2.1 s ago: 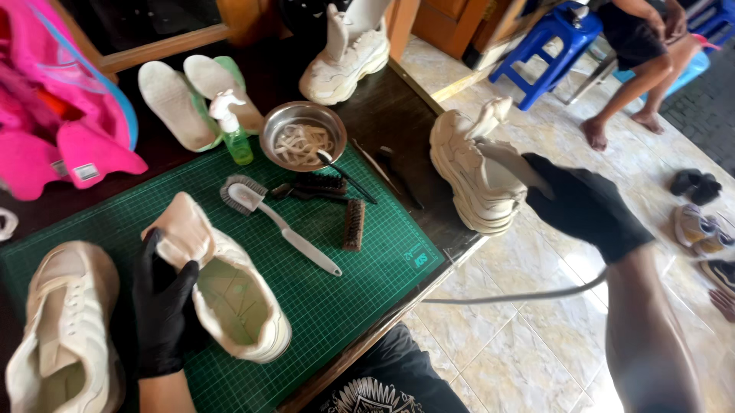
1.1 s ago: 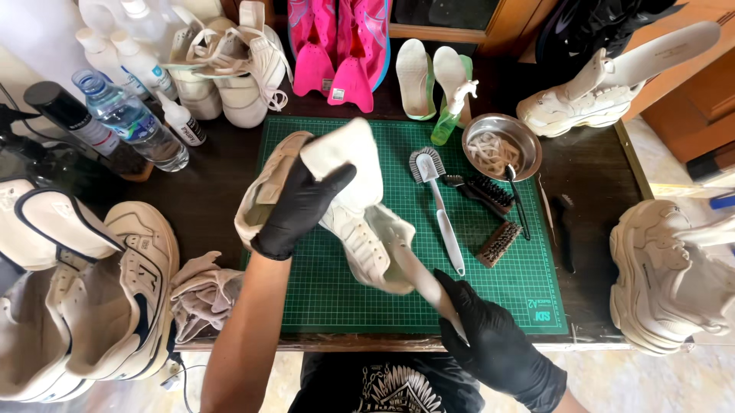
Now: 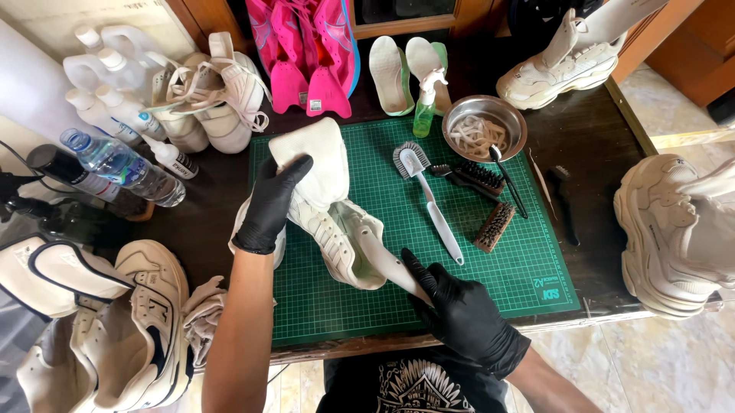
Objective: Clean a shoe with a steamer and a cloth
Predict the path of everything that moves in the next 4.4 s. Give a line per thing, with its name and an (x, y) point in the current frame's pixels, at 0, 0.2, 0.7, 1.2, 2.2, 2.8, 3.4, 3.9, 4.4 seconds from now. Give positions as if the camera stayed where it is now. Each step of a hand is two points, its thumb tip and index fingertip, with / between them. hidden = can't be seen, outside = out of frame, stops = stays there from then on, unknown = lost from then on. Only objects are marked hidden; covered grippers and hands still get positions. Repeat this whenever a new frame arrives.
white unlaced sneaker with raised tongue: (331, 215) (333, 221) (327, 204) (330, 195) (342, 193) (347, 195) (353, 188) (354, 183) (343, 182)
white steamer wand with hose: (392, 267) (383, 272) (411, 290) (415, 276) (393, 256) (386, 236) (389, 229) (390, 220) (395, 238)
left hand: (309, 162)/(306, 152) (309, 163)/(311, 151) (313, 143)/(315, 133) (315, 148)/(317, 138) (333, 148)/(333, 138) (359, 136)/(344, 124) (360, 134)/(351, 122) (354, 128)/(358, 126) (335, 122)/(341, 122)
right hand: (413, 296)/(408, 255) (408, 299)/(401, 260) (433, 318)/(424, 282) (433, 312)/(432, 265) (425, 282)/(415, 254) (419, 266)/(411, 242) (415, 250)/(396, 223) (410, 247)/(401, 216) (417, 266)/(406, 232)

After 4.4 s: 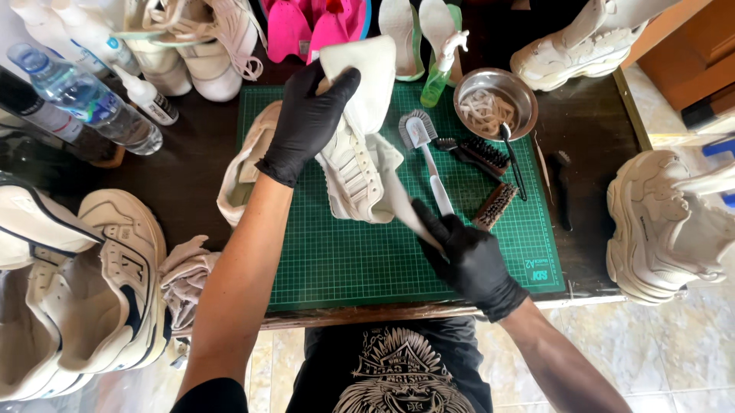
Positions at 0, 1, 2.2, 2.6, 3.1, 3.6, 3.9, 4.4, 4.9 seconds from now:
white unlaced sneaker with raised tongue: (356, 142) (365, 152) (360, 153) (350, 161) (351, 170) (332, 173) (336, 177) (321, 174) (344, 169)
white steamer wand with hose: (403, 208) (403, 204) (419, 234) (420, 222) (398, 226) (398, 222) (395, 222) (402, 222) (414, 226)
left hand: (355, 71)/(360, 73) (368, 83)/(369, 91) (357, 79)/(350, 85) (303, 125)/(279, 108) (317, 129)/(290, 100) (281, 167)/(249, 137) (286, 161)/(257, 130) (276, 170)/(245, 141) (300, 178)/(315, 153)
right hand: (422, 239)/(418, 202) (419, 232)/(416, 197) (434, 256)/(432, 224) (432, 230)/(414, 220) (407, 230)/(391, 243) (413, 233)/(399, 236) (408, 238)/(398, 235) (415, 237)/(403, 237) (426, 246)/(411, 246)

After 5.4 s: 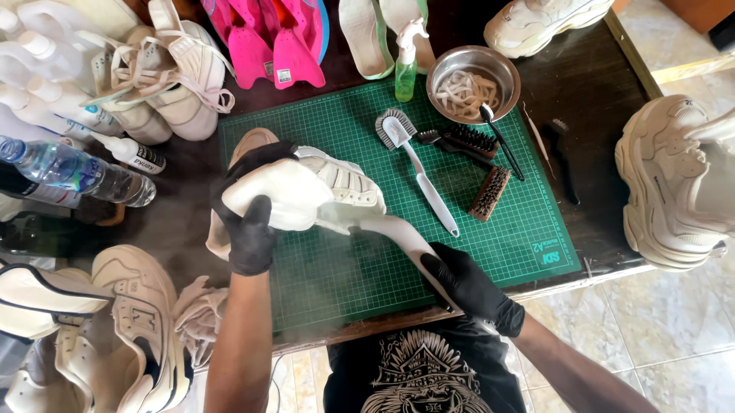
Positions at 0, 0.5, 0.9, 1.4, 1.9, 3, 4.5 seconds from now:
white unlaced sneaker with raised tongue: (310, 193) (345, 156) (339, 141) (343, 144) (342, 145) (334, 142) (333, 145)
white steamer wand with hose: (408, 237) (406, 222) (403, 204) (407, 193) (415, 198) (439, 196) (431, 222)
left hand: (270, 190)/(246, 165) (333, 119)/(333, 103) (327, 86)/(329, 87) (325, 84)/(333, 86) (333, 76)/(328, 72) (319, 72)/(285, 97) (321, 83)/(285, 105)
right hand: (422, 256)/(412, 253) (412, 239)/(412, 215) (408, 222)/(412, 189) (418, 219)/(414, 177) (428, 224)/(435, 199) (457, 222)/(463, 197) (458, 251)/(450, 217)

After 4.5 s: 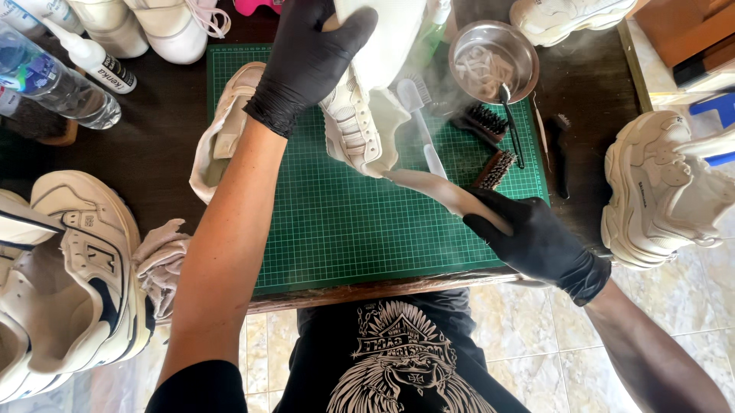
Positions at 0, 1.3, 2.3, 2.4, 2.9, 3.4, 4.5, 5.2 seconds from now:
white unlaced sneaker with raised tongue: (365, 92) (360, 89) (361, 94) (363, 94) (367, 93) (371, 96) (371, 95) (309, 152)
white steamer wand with hose: (447, 194) (462, 186) (454, 190) (452, 190) (453, 192) (455, 203) (430, 166) (418, 192)
left hand: (366, 16)/(324, 32) (349, 2)/(327, 19) (360, 16)/(363, 17) (362, 17)/(361, 23) (368, 23)/(361, 32) (374, 23)/(362, 37) (368, 30)/(364, 33) (243, 152)/(242, 114)
right hand: (471, 226)/(467, 192) (478, 218)/(478, 184) (471, 222)/(473, 185) (471, 221)/(472, 184) (463, 215)/(467, 206) (480, 202)/(452, 192) (441, 182)/(439, 168) (432, 218)/(413, 213)

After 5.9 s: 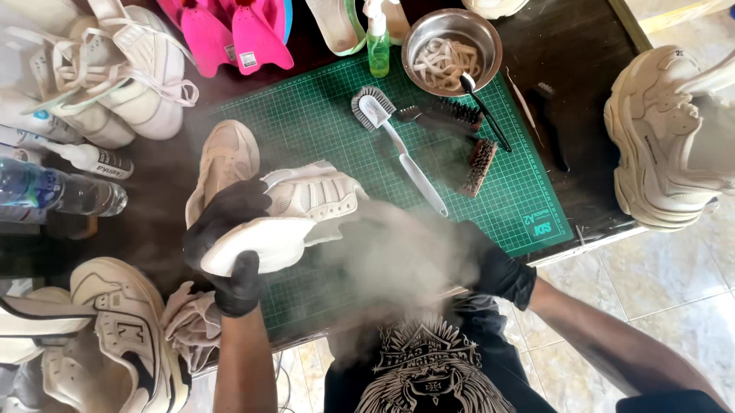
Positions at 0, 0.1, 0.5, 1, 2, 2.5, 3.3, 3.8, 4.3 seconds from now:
white unlaced sneaker with raised tongue: (293, 215) (294, 215) (282, 196) (280, 191) (282, 183) (282, 183) (296, 172) (330, 184) (330, 195)
white steamer wand with hose: (402, 223) (410, 240) (403, 223) (413, 223) (411, 222) (419, 220) (422, 207) (429, 230) (412, 231)
left hand: (244, 251)/(246, 228) (249, 247)/(253, 221) (244, 193)/(221, 174) (229, 193)/(224, 178) (232, 184)/(214, 183) (233, 163)/(206, 160) (245, 99)/(215, 104) (275, 105)/(287, 99) (281, 121)/(294, 129)
right hand: (432, 262)/(409, 249) (433, 262)/(412, 247) (441, 267)/(423, 248) (456, 254)/(435, 243) (434, 244)/(426, 230) (441, 242)/(436, 238) (447, 239)/(439, 213) (448, 257)/(444, 229) (438, 265)/(432, 220)

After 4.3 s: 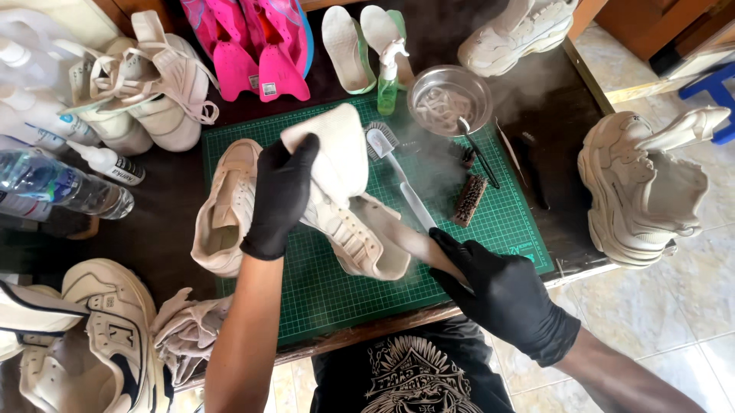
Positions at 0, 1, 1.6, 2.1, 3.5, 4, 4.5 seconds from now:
white unlaced sneaker with raised tongue: (346, 209) (339, 197) (326, 190) (354, 204) (360, 208) stops
white steamer wand with hose: (419, 245) (408, 248) (409, 231) (435, 229) (393, 180) (392, 167) (385, 173)
left hand: (311, 140)/(319, 148) (307, 160)/(308, 157) (278, 179)/(273, 155) (311, 154)/(305, 161) (286, 165)/(314, 146) (277, 162)/(311, 139) (288, 156)/(318, 137)
right hand: (440, 278)/(438, 236) (428, 271)/(423, 248) (409, 263)/(410, 253) (452, 259)/(442, 219) (411, 209)/(410, 188) (413, 194)/(409, 166) (398, 200)/(398, 168)

